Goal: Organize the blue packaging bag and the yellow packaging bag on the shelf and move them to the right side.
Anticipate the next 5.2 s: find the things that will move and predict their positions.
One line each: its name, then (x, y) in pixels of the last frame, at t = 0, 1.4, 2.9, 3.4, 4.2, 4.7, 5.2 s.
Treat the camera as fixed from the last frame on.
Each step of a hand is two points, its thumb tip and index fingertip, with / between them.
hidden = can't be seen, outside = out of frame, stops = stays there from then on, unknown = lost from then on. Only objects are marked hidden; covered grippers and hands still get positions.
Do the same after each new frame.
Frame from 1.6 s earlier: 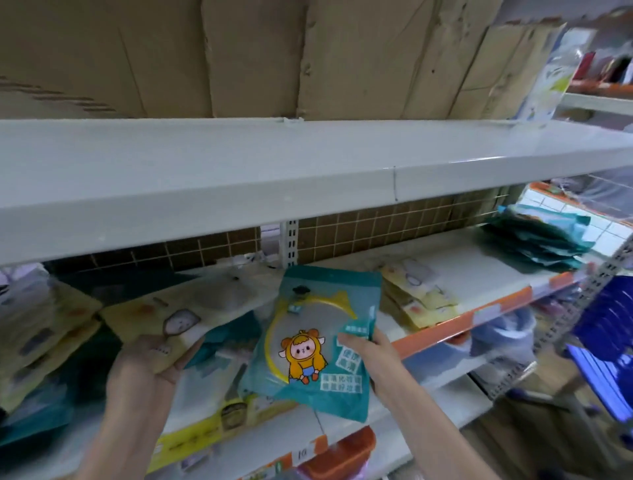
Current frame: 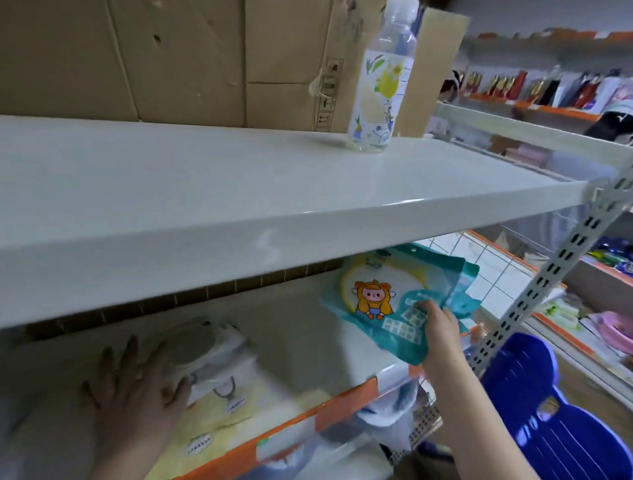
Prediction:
yellow packaged mirror: (178, 361) (162, 361) stops
left hand: (188, 387)/(167, 363) outside unknown
right hand: (416, 303)/(416, 303) (280, 336)/(273, 332) outside outside outside outside outside

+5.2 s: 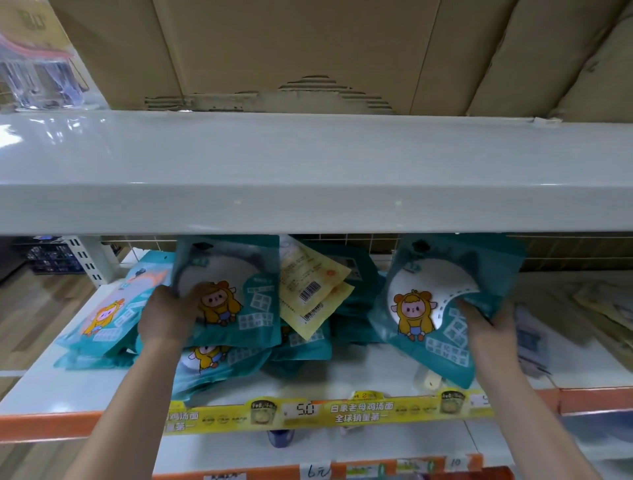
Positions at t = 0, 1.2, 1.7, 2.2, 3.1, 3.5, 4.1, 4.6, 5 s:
teal cartoon bag with white mirror: (445, 302) outside outside outside outside outside hidden hidden hidden
teal cartoon bag with dark-rimmed mirror: (228, 292) (531, 345) outside outside outside outside outside stops
left hand: (202, 281)/(183, 301) (538, 343)/(524, 334) outside outside outside outside outside outside (551, 415)/(558, 413)
right hand: (457, 303)/(467, 294) outside outside outside outside outside outside outside outside

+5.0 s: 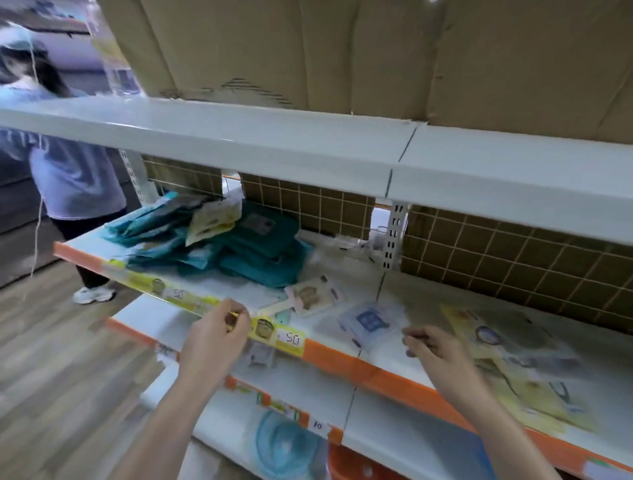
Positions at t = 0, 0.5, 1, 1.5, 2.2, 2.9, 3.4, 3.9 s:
teal cartoon bag with orange mirror: (140, 217) (140, 217) (140, 217) (140, 209) (147, 207) (160, 219) (158, 210) (230, 251)
yellow packaged mirror: (215, 215) (215, 215) (215, 215) (215, 211) (222, 203) (247, 222) (242, 244) (290, 292)
left hand: (243, 311)/(250, 313) (159, 264)/(163, 266) (124, 229)/(125, 231) (123, 215)/(119, 208) (117, 210)/(128, 213) (141, 211)/(126, 218) (121, 183)/(128, 191) (179, 228)/(187, 241)
right hand: (407, 339)/(401, 336) (296, 272)/(293, 275) (234, 217)/(240, 224) (193, 226)/(229, 210) (225, 198)/(226, 208) (248, 220)/(245, 226) (232, 232)/(254, 257) (289, 318)/(291, 311)

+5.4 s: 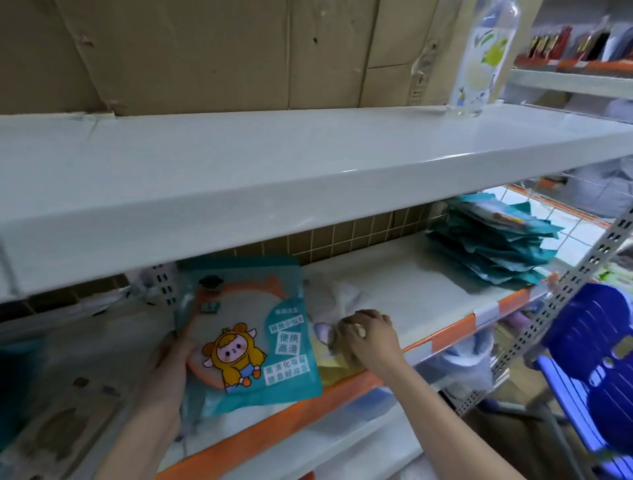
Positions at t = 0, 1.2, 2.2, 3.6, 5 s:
teal cartoon bag with orange mirror: (247, 336) (503, 208) hidden hidden hidden
yellow packaged mirror: (331, 322) (310, 330) stops
left hand: (196, 336)/(202, 338) (417, 367)/(393, 355) outside outside outside
right hand: (342, 326)/(341, 326) (526, 215)/(525, 220) (318, 393)/(311, 393) outside outside

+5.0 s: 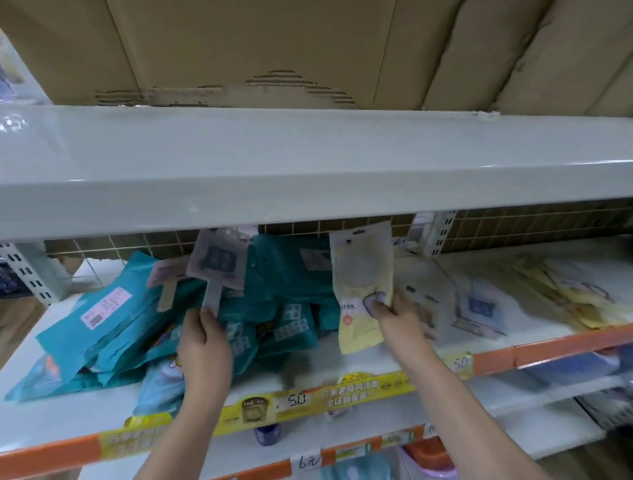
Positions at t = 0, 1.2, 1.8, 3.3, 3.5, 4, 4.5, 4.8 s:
yellow packaged mirror: (362, 285) (611, 350) (630, 354) (560, 272) (543, 277) (538, 269) hidden hidden
blue square hand mirror: (219, 260) (443, 297) (443, 284) stops
left hand: (208, 305)/(216, 324) (449, 330)/(431, 337) (447, 341)/(429, 318) (546, 327)/(523, 326) (542, 325)/(521, 323) (546, 318)/(534, 314) (376, 315)/(356, 309) (273, 323)/(236, 320)
right hand: (370, 299)/(371, 298) (622, 369)/(621, 374) outside (612, 270)/(608, 255) (595, 279)/(577, 277) (570, 282)/(560, 275) (452, 299)/(446, 297) (378, 306)/(372, 288)

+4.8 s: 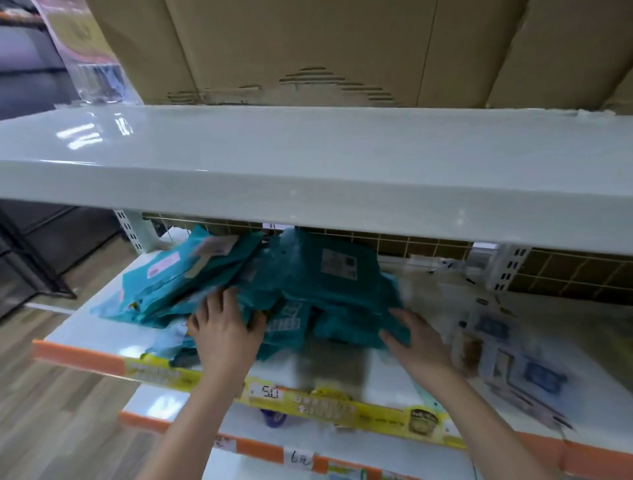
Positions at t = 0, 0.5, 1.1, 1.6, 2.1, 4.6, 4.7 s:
beige square hand mirror: (215, 246) (215, 246) (213, 239) (266, 252) (399, 307) (526, 341) (526, 341)
teal cartoon bag with dark-rimmed mirror: (331, 269) (326, 274) (360, 273) (405, 323) (536, 401) outside outside
left hand: (258, 313)/(234, 301) (197, 275)/(182, 263) (200, 280)/(196, 293) (258, 291)/(265, 309) (389, 349)/(401, 372) (575, 430)/(543, 413) outside/(584, 424)
right hand: (381, 329)/(385, 309) (352, 308)/(345, 265) (401, 264)/(396, 261) (466, 322)/(451, 327) (606, 420)/(603, 414) outside outside

